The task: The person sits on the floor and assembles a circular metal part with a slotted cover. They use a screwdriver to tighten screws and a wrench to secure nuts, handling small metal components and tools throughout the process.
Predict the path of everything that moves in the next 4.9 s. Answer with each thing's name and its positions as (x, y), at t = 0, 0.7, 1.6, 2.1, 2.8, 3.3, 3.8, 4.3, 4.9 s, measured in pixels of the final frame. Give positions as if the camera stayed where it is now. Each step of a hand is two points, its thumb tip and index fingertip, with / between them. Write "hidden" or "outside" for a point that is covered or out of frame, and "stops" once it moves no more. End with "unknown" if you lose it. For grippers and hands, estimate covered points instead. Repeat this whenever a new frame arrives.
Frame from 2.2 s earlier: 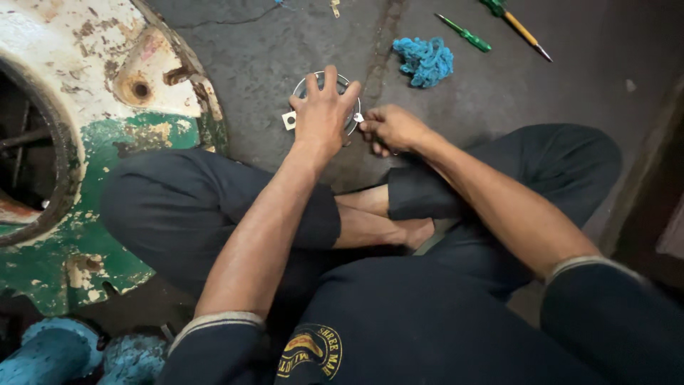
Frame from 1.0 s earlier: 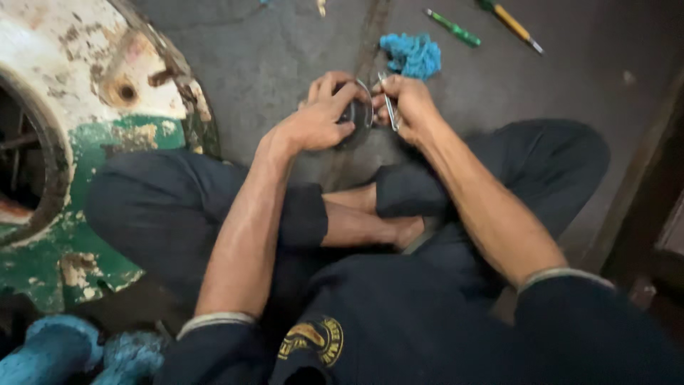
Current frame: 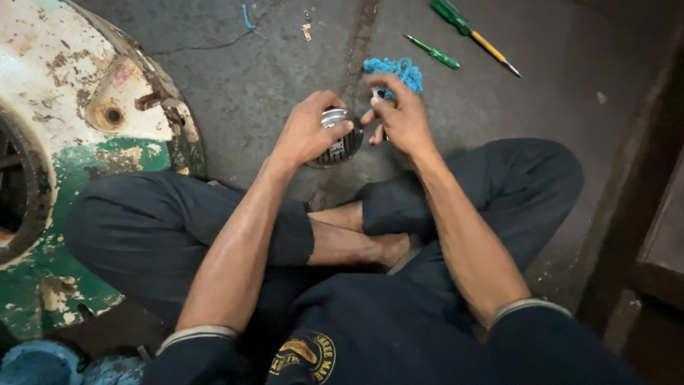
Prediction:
round metal part with slotted cover: (333, 139) (346, 139) (343, 140) (348, 133) (335, 126) (337, 121) stops
small silver wrench: (377, 103) (400, 92) (365, 131) (387, 102) (311, 71) stops
small green screwdriver: (433, 52) (433, 52) (433, 52) (433, 52) (426, 39) (379, 82) (325, 39) stops
large yellow and green screwdriver: (477, 37) (477, 37) (477, 37) (477, 37) (477, 37) (477, 37) (477, 37) (482, 35) (380, 129)
left hand: (349, 128)/(341, 108) (371, 132)/(361, 122) (367, 136)/(365, 113) (373, 132)/(362, 120) (338, 103)/(327, 105) (348, 104)/(328, 103) (350, 102)/(327, 102) (349, 104)/(326, 104) (356, 108)/(326, 105)
right hand: (371, 101)/(364, 84) (404, 86)/(387, 97) (358, 127)/(365, 128) (389, 85)/(381, 112) (425, 45)/(435, 22) (412, 81)/(411, 73) (416, 32)/(412, 21) (461, 33)/(472, 43) (409, 154)/(426, 135)

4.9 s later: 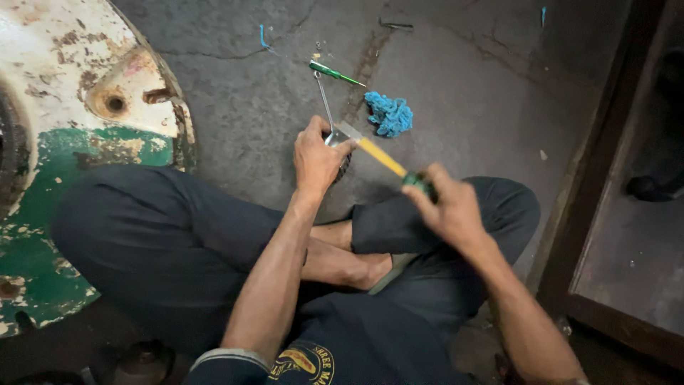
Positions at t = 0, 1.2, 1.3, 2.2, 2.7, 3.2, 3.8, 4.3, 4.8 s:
small silver wrench: (324, 102) (329, 105) (330, 105) (335, 110) stops
large yellow and green screwdriver: (395, 168) (404, 168) (405, 167) (409, 163) (407, 170) (404, 171) (407, 168) stops
right hand: (406, 192)/(422, 176) (421, 187)/(430, 182) (421, 184)/(441, 180) (419, 179)/(453, 171) (416, 186)/(449, 182) (407, 184)/(433, 196) (419, 183)/(448, 181) (417, 184)/(442, 187) (421, 183)/(450, 176)

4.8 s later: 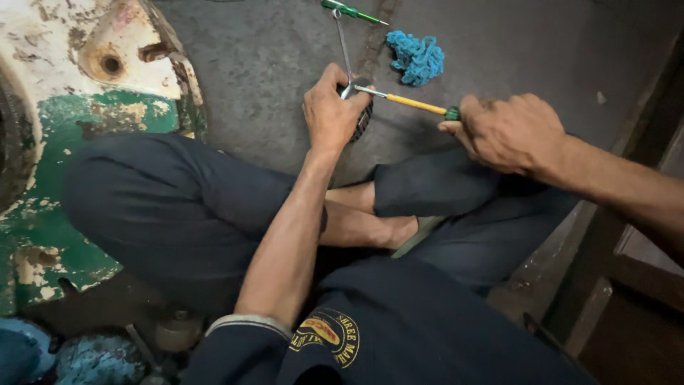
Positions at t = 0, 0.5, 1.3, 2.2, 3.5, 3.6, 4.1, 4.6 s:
round metal part with slotted cover: (357, 110) (358, 110) (360, 112) (369, 117) (348, 112) (359, 126) (359, 113) (362, 115)
small silver wrench: (344, 47) (344, 46) (346, 49) (390, 87) (413, 83) (407, 82) (416, 84) (407, 98)
large yellow and green screwdriver: (432, 108) (432, 111) (431, 117) (422, 43) (453, 43) (447, 43) (460, 45) (454, 52)
left hand: (372, 87)/(349, 85) (372, 88)/(350, 86) (372, 90)/(347, 90) (382, 134)/(381, 94) (362, 123)/(359, 105) (376, 132)/(375, 113) (390, 123)/(383, 106) (386, 123)/(384, 106)
right hand: (447, 129)/(481, 118) (443, 131)/(478, 126) (444, 135)/(477, 148) (400, 74)/(399, 84) (419, 74)/(409, 82) (415, 75)/(406, 83) (424, 74)/(415, 80) (417, 83)/(410, 88)

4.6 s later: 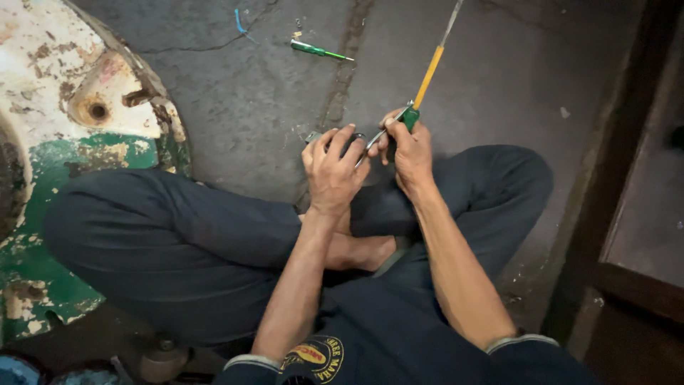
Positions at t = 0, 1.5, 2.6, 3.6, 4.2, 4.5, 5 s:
round metal part with slotted cover: (342, 150) (349, 151) (313, 153) (327, 158) (328, 157) (327, 146) (329, 157)
small silver wrench: (383, 133) hidden (376, 138) (350, 150) stops
large yellow and green screwdriver: (422, 91) (340, 185) (418, 105) (381, 106) (389, 109) (319, 161) (381, 98)
left hand: (365, 156)/(361, 142) (365, 160)/(369, 144) (340, 154)/(309, 137) (346, 161)/(324, 141) (349, 159)/(323, 142) (340, 153)/(325, 133) (343, 156)/(320, 140)
right hand: (391, 120)/(385, 124) (358, 188)/(361, 169) (390, 130)/(382, 135) (361, 135)/(356, 143) (366, 135)/(360, 142) (337, 153)/(343, 152) (361, 128)/(356, 139)

